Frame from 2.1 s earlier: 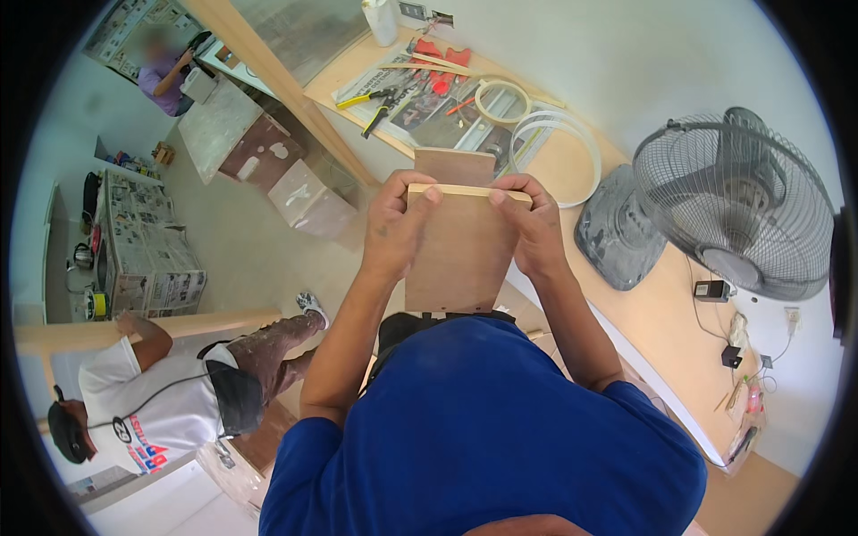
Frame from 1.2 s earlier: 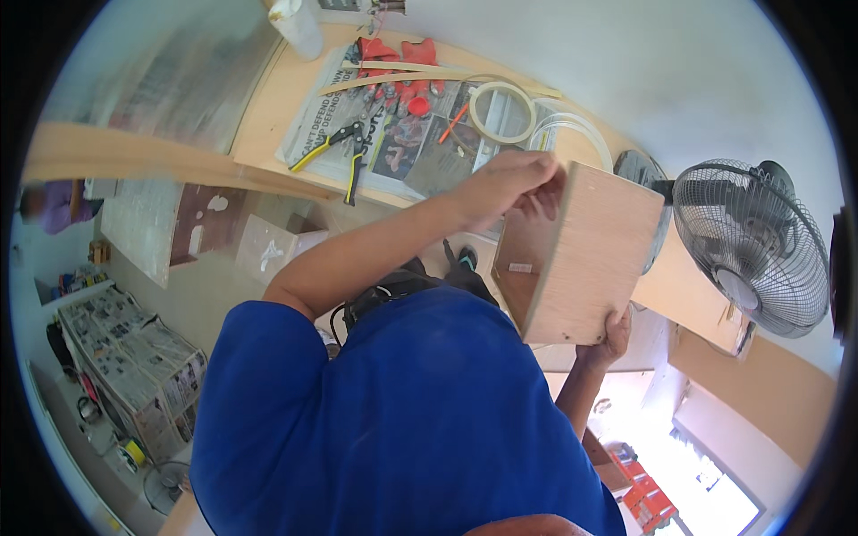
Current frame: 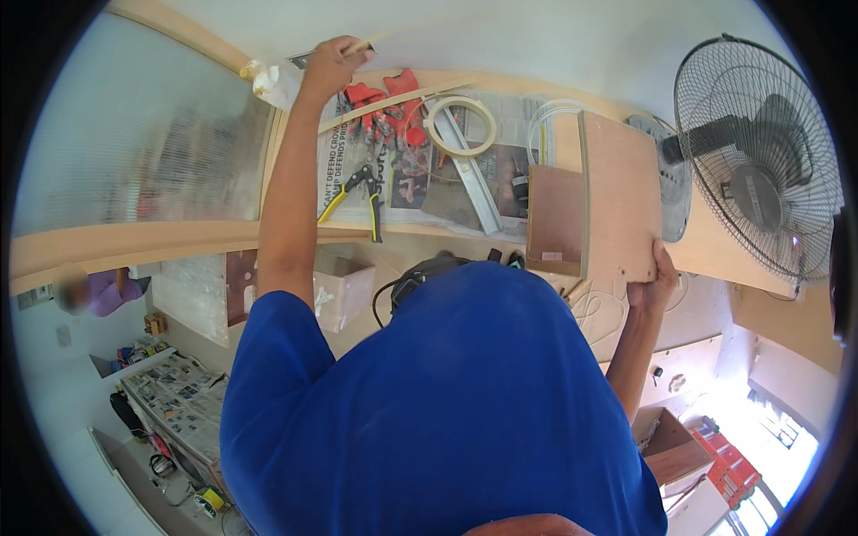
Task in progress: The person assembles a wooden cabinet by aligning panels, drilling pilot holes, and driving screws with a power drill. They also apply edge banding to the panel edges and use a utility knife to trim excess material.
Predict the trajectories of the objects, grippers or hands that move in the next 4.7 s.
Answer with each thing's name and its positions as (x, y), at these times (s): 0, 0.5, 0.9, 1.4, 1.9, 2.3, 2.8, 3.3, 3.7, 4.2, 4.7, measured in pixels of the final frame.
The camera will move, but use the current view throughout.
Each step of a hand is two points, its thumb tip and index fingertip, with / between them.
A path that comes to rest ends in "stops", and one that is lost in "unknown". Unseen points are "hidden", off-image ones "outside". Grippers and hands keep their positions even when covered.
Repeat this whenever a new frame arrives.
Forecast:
plywood drawer box with white panel: (603, 208) (593, 181) (604, 212) (632, 262) (608, 251) (588, 213) (577, 213) (599, 221) (602, 219) (593, 215) (597, 210)
long curved edge banding strip: (378, 105) (400, 98) (429, 120) (425, 100) (404, 117) (472, 106) (602, 155) (616, 161) (613, 155) (611, 154) (584, 135)
straight edge banding strip: (373, 42) (450, 79) (371, 121) stops
left hand: (374, 52)/(363, 49) (423, 92)/(416, 96) (409, 127)/(411, 118) (436, 131)/(435, 124) (435, 184)/(438, 177) (495, 136)/(504, 117) (627, 191)/(644, 179) (644, 188)/(656, 178) (643, 179)/(658, 173) (641, 176)/(656, 174) (591, 150)/(604, 134)
right hand: (661, 241)/(645, 227) (650, 213)/(635, 201) (658, 249)/(644, 231) (672, 318)/(663, 298) (658, 305)/(647, 283) (654, 200)/(637, 192) (648, 157)/(634, 161) (674, 188)/(654, 173) (667, 186)/(647, 173) (648, 184)/(651, 174) (658, 184)/(657, 168)

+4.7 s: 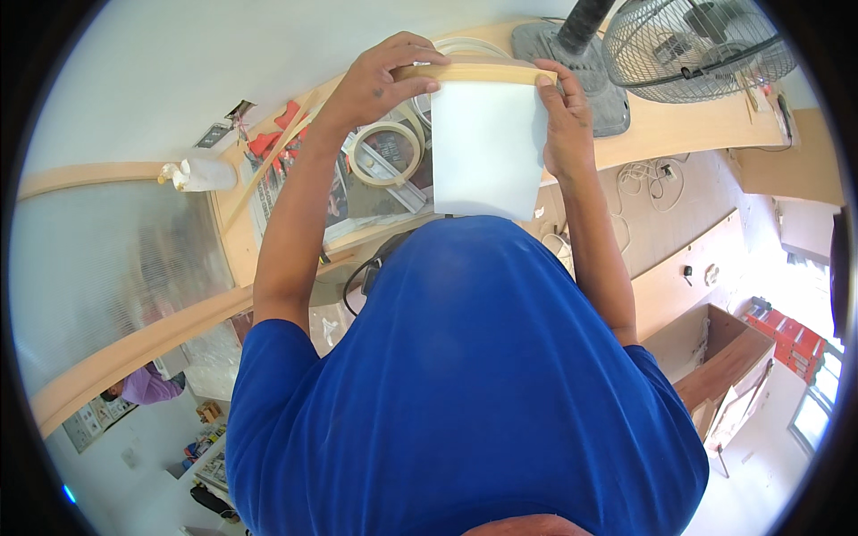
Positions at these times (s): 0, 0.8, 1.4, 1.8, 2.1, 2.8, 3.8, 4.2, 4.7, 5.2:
plywood drawer box with white panel: (488, 141) (486, 138) (480, 142) (482, 145) (484, 140) (485, 147) (444, 142) (433, 158) (435, 165) (463, 172)
long curved edge banding strip: (469, 72) (486, 69) (484, 74) (493, 76) (486, 68) (486, 79) (437, 133) (431, 143) (451, 149) (491, 137)
left hand: (437, 87)/(444, 63) (452, 66)/(449, 62) (453, 66)/(446, 64) (454, 71)/(448, 67) (454, 68)/(460, 59) (446, 83)/(453, 71) (409, 129)/(437, 124) (397, 136)/(427, 131) (415, 148)/(441, 142) (472, 127)/(495, 125)
right hand: (539, 78)/(534, 63) (538, 81)/(537, 67) (521, 87)/(534, 71) (525, 88)/(540, 74) (524, 76)/(542, 72) (521, 89)/(537, 80) (431, 146)/(463, 101) (434, 165)/(447, 107) (448, 165)/(454, 129) (492, 154)/(503, 118)

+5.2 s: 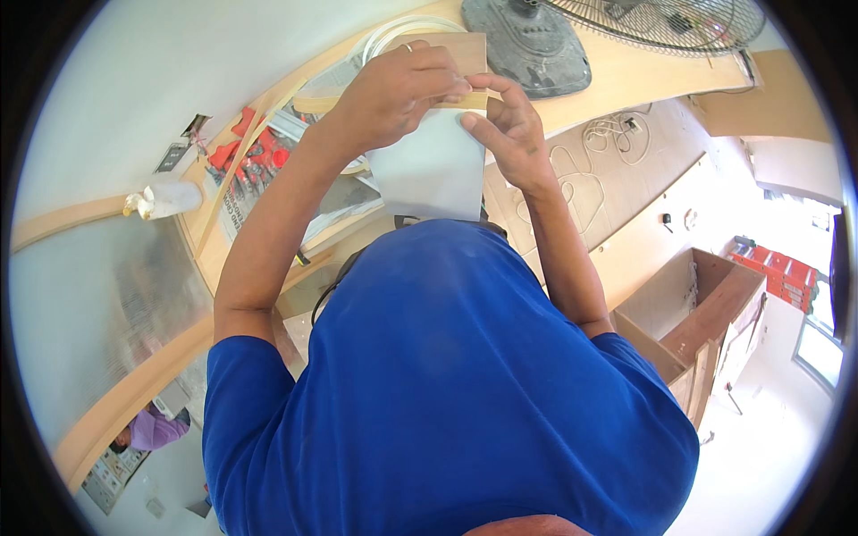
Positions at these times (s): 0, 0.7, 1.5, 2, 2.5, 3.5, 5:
plywood drawer box with white panel: (436, 141) (458, 139) (454, 115) (450, 115) (446, 122) (580, 190) (683, 265)
long curved edge banding strip: (459, 102) (360, 68) (315, 98) (297, 80) (302, 80) (302, 80) hidden
left hand: (438, 94)/(463, 87) (491, 82)/(504, 66) (304, 79)/(296, 78) (312, 120)/(309, 114) (358, 87)/(378, 96) (539, 118)/(568, 135) (696, 235)/(684, 237)
right hand: (463, 118)/(468, 82) (524, 75)/(505, 61) (499, 87)/(513, 59) (497, 111)/(507, 77) (494, 121)/(516, 91) (620, 220)/(612, 200) (693, 298)/(692, 288)

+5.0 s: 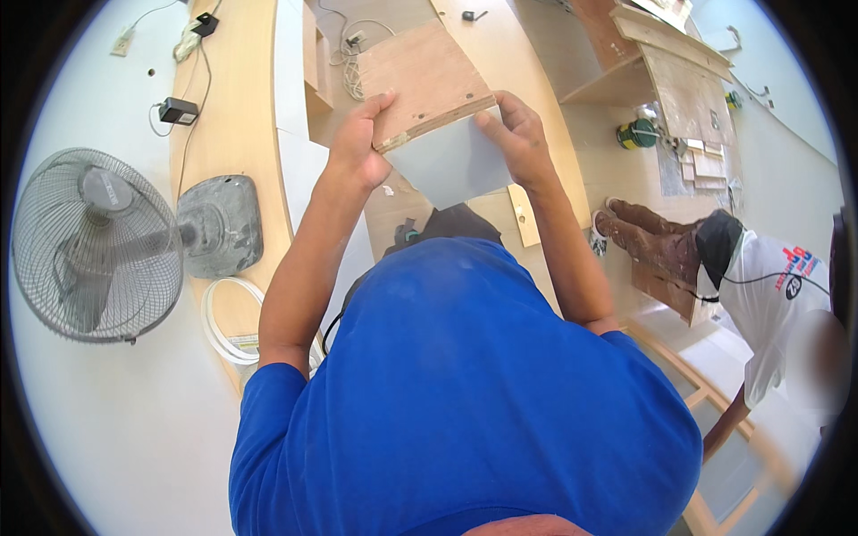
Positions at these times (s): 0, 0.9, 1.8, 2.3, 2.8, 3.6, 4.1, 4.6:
plywood drawer box with white panel: (432, 114) (551, 19) outside outside hidden hidden hidden hidden
left hand: (389, 91)/(405, 94) outside/(520, 2) outside outside outside outside outside unknown
right hand: (477, 113)/(472, 99) (593, 39)/(582, 33) outside outside unknown

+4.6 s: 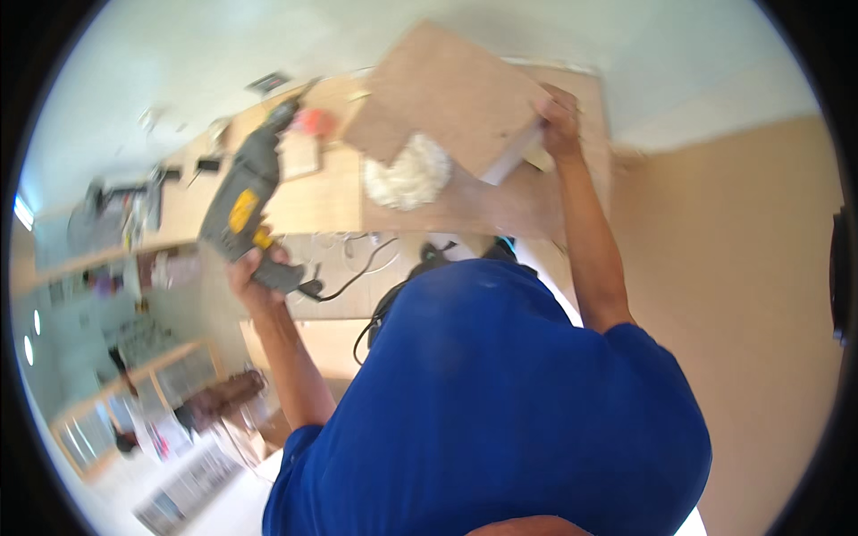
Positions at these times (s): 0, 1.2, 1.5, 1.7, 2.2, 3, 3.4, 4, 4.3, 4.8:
plywood drawer box with white panel: (456, 100) (467, 108) (458, 142) (459, 150) (446, 157) (442, 159) (429, 154) (424, 152) (414, 125) (458, 97)
gray corded power drill: (245, 201) (354, 131) (388, 128) (361, 159) (337, 198) (343, 213) (334, 227) (321, 237) (277, 233) (286, 178)
left hand: (257, 250)/(256, 214) (317, 191)/(329, 129) (337, 195)/(337, 127) (325, 238)/(314, 164) (321, 268)/(299, 201) (298, 262)/(293, 193) (298, 283)/(289, 201) (283, 291)/(275, 219) (259, 294)/(238, 241) (277, 234)/(278, 198)
right hand: (543, 103)/(528, 92) (548, 107)/(531, 96) (546, 80)/(507, 97) (533, 73)/(508, 102) (496, 71)/(486, 99) (464, 72)/(471, 97) (420, 70)/(450, 97) (407, 72)/(442, 94) (444, 47)/(461, 82) (555, 53)/(528, 77)

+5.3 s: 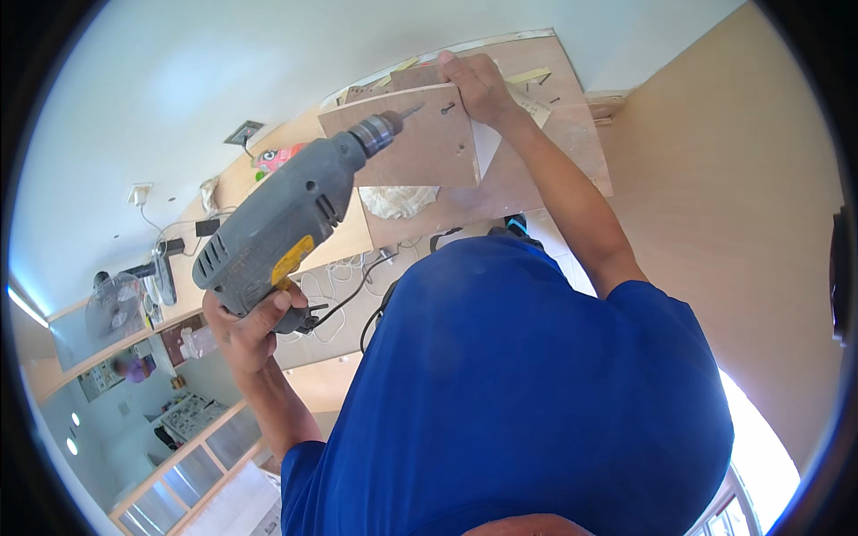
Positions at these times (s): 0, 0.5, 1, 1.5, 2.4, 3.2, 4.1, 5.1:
plywood drawer box with white panel: (418, 141) (414, 157) (417, 156) (415, 156) (414, 156) (399, 140) (409, 149) (397, 143)
gray corded power drill: (284, 228) (303, 242) (303, 241) (299, 238) (312, 247) (282, 264) (303, 237) (308, 258)
left hand: (286, 297)/(269, 253) (302, 315)/(284, 279) (302, 312)/(283, 276) (307, 310)/(282, 273) (297, 309)/(260, 252) (288, 322)/(260, 285) (295, 301)/(259, 257) (281, 318)/(246, 267)
right hand: (444, 55)/(452, 88) (426, 70)/(444, 95) (423, 71)/(442, 95) (420, 71)/(440, 97) (413, 72)/(433, 97) (414, 61)/(431, 89) (411, 64)/(436, 89) (418, 62)/(436, 89)

